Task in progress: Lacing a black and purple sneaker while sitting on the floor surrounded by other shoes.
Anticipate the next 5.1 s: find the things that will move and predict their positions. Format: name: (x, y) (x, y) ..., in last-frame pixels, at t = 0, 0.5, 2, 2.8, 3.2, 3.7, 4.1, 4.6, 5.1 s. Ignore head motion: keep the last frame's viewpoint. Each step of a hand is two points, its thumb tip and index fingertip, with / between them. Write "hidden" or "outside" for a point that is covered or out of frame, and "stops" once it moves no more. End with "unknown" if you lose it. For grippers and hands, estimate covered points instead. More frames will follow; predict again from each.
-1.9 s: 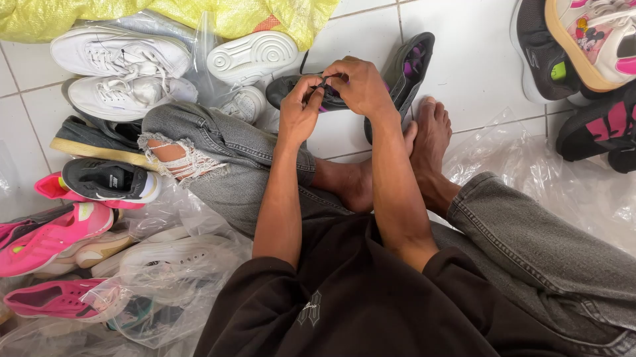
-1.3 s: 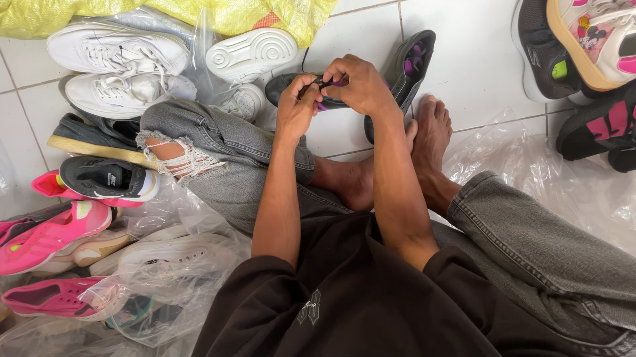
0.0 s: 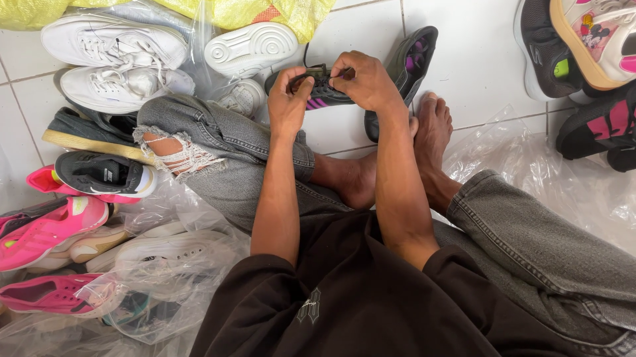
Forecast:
left hand: (311, 80)/(307, 73) (311, 84)/(312, 89) (307, 82)/(309, 79) (303, 78)/(307, 71) (304, 78)/(307, 70) (305, 78)/(307, 71) (296, 75)/(291, 59) (324, 85)/(314, 76) (319, 85)/(314, 74)
right hand: (333, 81)/(334, 81) (336, 81)/(331, 74) (327, 89)/(328, 89) (326, 110)/(338, 113) (327, 97)/(330, 109) (335, 104)/(334, 113) (322, 105)/(328, 119) (349, 85)/(337, 90) (330, 85)/(333, 77)

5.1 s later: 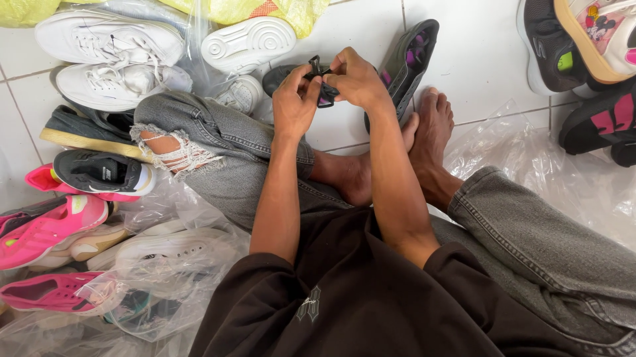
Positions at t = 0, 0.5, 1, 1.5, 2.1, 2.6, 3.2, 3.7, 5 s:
black sneaker with purple stripes: (320, 85) (318, 84) (315, 81) (313, 83) (318, 56) (331, 36) (323, 38) stops
black sneaker with purple stripes: (404, 72) (404, 72) (404, 72) (404, 72) (404, 72) (404, 72) (404, 72) (384, 66) (360, 96)
left hand: (318, 80)/(312, 68) (314, 81)/(315, 70) (281, 73)/(276, 61) (275, 71)/(267, 62) (273, 59)/(279, 68) (294, 65)/(292, 62) (299, 77)/(288, 71) (384, 87)/(365, 62) (349, 104)/(337, 89)
right hand: (329, 79)/(332, 71) (330, 81)/(335, 75) (335, 79)/(342, 71) (329, 80)/(336, 74) (334, 31)/(336, 33) (418, 108)/(424, 99) (397, 82)/(401, 59) (402, 108)/(411, 92) (363, 82)/(357, 72)

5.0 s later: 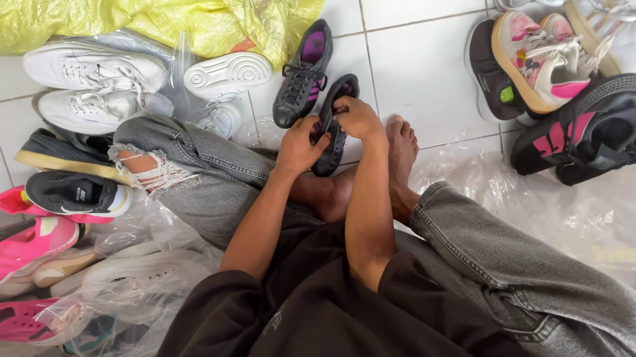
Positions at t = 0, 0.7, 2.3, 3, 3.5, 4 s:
black sneaker with purple stripes: (335, 125) (331, 119) (319, 124) (328, 127) stops
right hand: (341, 115)/(336, 107) (346, 104)/(348, 90) (329, 101)/(333, 102) (331, 107)/(337, 106) (336, 102)/(340, 104) (331, 111)/(335, 112)

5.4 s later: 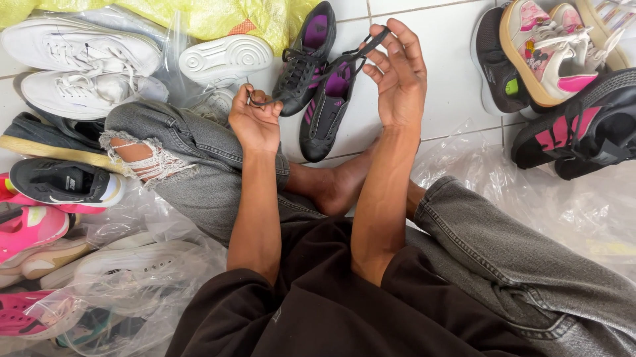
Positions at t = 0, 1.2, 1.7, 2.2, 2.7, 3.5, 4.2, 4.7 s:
black sneaker with purple stripes: (329, 109) (329, 109) (329, 109) (329, 109) (329, 109) (334, 98) (340, 96) (341, 96)
black shoelace: (350, 57) (329, 71) (316, 78) (275, 93) (263, 97) stops
left hand: (245, 88)/(250, 93) (269, 85)/(274, 80) (258, 88)/(250, 70) (307, 125)/(307, 128) (310, 127)/(316, 125) (313, 119)/(314, 116) (318, 120)/(316, 119) (318, 121)/(317, 120)
right hand: (390, 45)/(389, 23) (413, 53)/(401, 34) (376, 48)/(361, 39) (286, 95)/(267, 67) (309, 83)/(297, 76) (330, 100)/(330, 101) (332, 118)/(327, 108) (330, 120)/(327, 111)

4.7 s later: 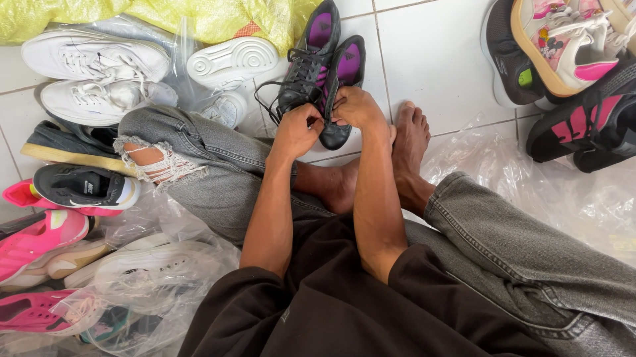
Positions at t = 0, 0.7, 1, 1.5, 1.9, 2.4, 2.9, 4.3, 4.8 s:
black sneaker with purple stripes: (342, 92) (343, 93) (342, 93) (342, 93) (342, 96) (339, 97) (340, 97) (312, 80) (318, 77)
black shoelace: (266, 95) (266, 96) (266, 96) (266, 95) (266, 95) (266, 97) (266, 97) (293, 113) (336, 103)
left hand: (321, 118)/(320, 117) (325, 118)/(319, 118) (322, 115)/(319, 118) (323, 126)/(321, 120) (326, 126)/(324, 120) (326, 130)/(323, 128) (322, 116)/(322, 119) (310, 106)/(302, 103) (328, 105)/(336, 93)
right hand: (333, 117)/(331, 108) (332, 118)/(330, 109) (333, 118)/(330, 110) (335, 118)/(332, 112) (334, 120)/(333, 114) (340, 124)/(334, 119) (339, 123)/(333, 118) (350, 109)/(339, 102) (354, 106)/(347, 104)

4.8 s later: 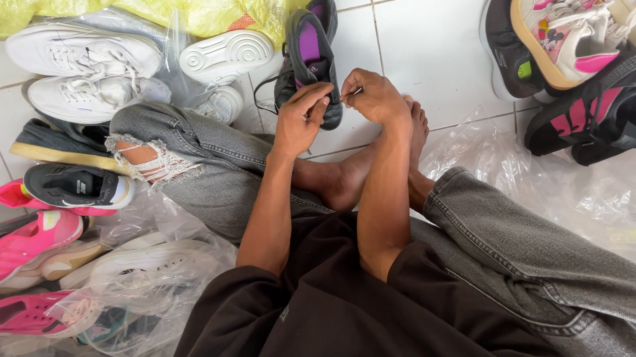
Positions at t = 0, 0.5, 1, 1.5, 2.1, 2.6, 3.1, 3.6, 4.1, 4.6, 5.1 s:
black sneaker with purple stripes: (314, 69) (314, 68) (318, 66) (321, 54) (311, 60) (304, 64) stops
left hand: (325, 97)/(333, 86) (332, 100)/(333, 97) (328, 97)/(332, 94) (329, 92)/(334, 90) (320, 102)/(321, 103) (321, 104)/(322, 100) stops
right hand: (351, 99)/(344, 96) (344, 95)/(339, 91) (342, 78)/(344, 84) (329, 98)/(331, 95) (337, 89)/(340, 90) stops

